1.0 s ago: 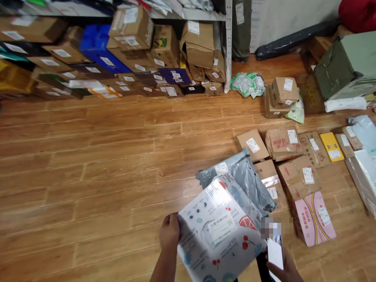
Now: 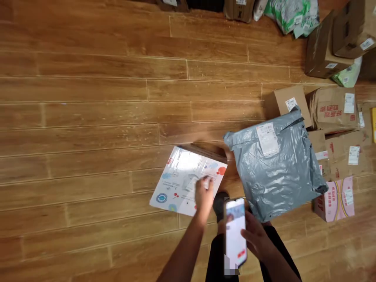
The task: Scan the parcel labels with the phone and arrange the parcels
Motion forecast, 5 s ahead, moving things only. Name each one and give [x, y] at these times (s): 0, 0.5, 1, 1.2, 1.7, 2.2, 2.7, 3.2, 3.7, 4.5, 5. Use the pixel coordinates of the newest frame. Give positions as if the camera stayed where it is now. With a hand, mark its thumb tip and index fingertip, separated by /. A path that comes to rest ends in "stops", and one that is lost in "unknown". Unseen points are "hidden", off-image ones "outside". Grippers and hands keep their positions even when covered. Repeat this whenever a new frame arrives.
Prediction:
white box with fruit print: [188, 182] [196, 193] [196, 193] [196, 193] [196, 193] [196, 193] [196, 193] [217, 178] [231, 169] stops
large grey plastic mailer bag: [275, 166] [276, 166] [215, 196] [193, 200] [138, 210] [129, 213] [127, 197] [175, 200] stops
smartphone: [236, 233] [308, 248] outside outside outside outside outside outside outside hidden hidden
left hand: [221, 181]/[221, 181] [257, 193]/[256, 193] [157, 221]/[162, 217] unknown
right hand: [241, 231]/[236, 211] [313, 244]/[310, 237] outside/[283, 274] outside/[263, 271] outside/[246, 278] outside outside/[234, 274] outside/[246, 271] outside/[286, 277] unknown

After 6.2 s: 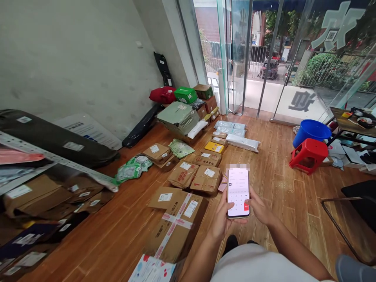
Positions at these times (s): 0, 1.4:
smartphone: [238, 192] [238, 174]
left hand: [236, 201]/[231, 183] [232, 188]/[228, 170]
right hand: [244, 202]/[236, 182] [241, 176]/[237, 168]

